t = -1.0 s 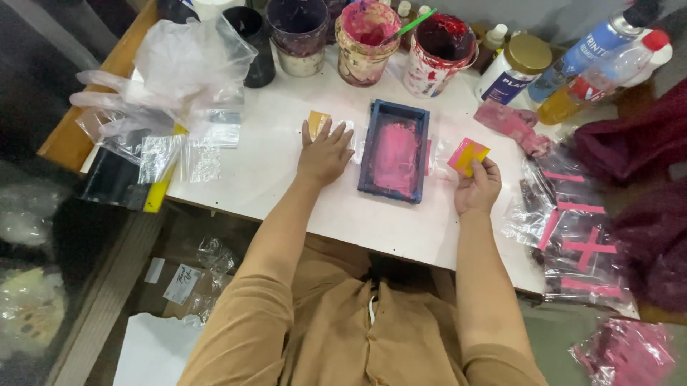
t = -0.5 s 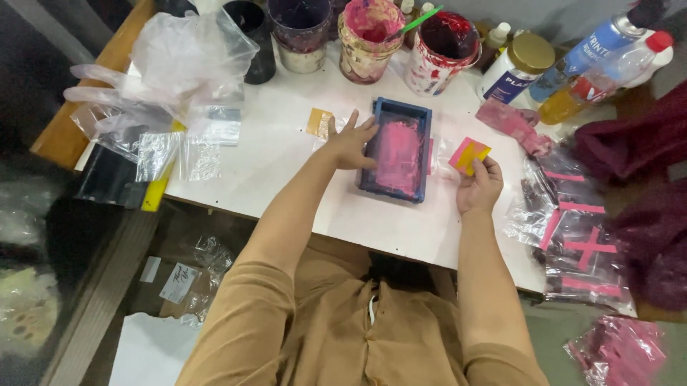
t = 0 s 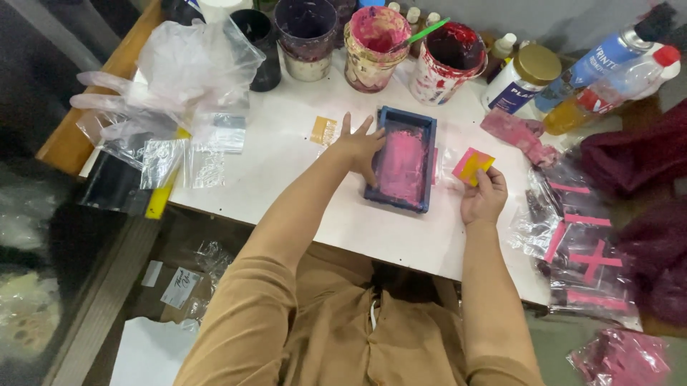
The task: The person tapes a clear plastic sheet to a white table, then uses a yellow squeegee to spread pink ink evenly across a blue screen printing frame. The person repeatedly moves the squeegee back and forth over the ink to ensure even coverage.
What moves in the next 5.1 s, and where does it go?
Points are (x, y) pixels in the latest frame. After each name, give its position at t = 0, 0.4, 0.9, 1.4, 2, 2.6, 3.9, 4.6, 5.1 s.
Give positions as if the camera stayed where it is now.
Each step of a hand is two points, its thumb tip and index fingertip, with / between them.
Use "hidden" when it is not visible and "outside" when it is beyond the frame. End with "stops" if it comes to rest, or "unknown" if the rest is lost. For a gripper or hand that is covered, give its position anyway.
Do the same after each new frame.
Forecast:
yellow squeegee: (474, 167) (469, 160) (406, 135) (400, 144) (419, 159) (409, 135) (413, 157) (407, 133) (401, 141)
left hand: (377, 190)/(386, 140) (382, 177)/(385, 152) (378, 169)/(384, 157) (376, 169)/(383, 156) (376, 167)/(382, 158) (379, 151)/(384, 136) (381, 145)/(386, 124) (372, 174)/(378, 157) (372, 174)/(379, 157)
right hand: (478, 169)/(485, 167) (472, 161)/(479, 159) (411, 136)/(412, 132) (406, 148)/(405, 144) (422, 165)/(424, 157) (416, 138)/(415, 131) (416, 163)/(412, 154) (416, 134)/(412, 127) (406, 142)/(399, 138)

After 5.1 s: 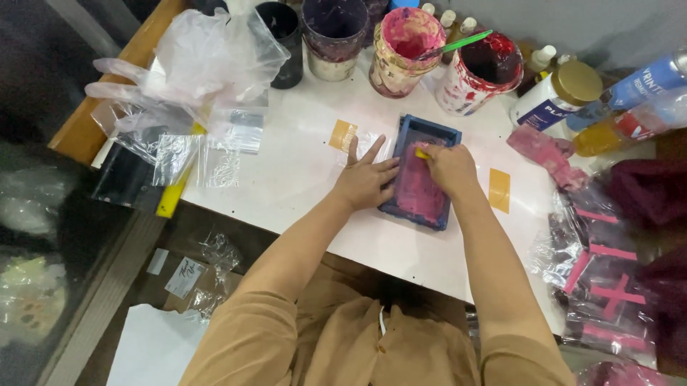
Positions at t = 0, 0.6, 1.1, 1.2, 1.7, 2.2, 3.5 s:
yellow squeegee: (422, 152) (415, 196) (418, 213) stops
left hand: (390, 187)/(399, 169) (391, 185)/(400, 168) (385, 164)/(388, 144) (388, 165)/(390, 145) (390, 169)/(389, 152) stops
right hand: (429, 155)/(421, 150) (424, 199)/(420, 198) (456, 213)/(456, 206) (457, 216)/(459, 210) (445, 204)/(455, 195) stops

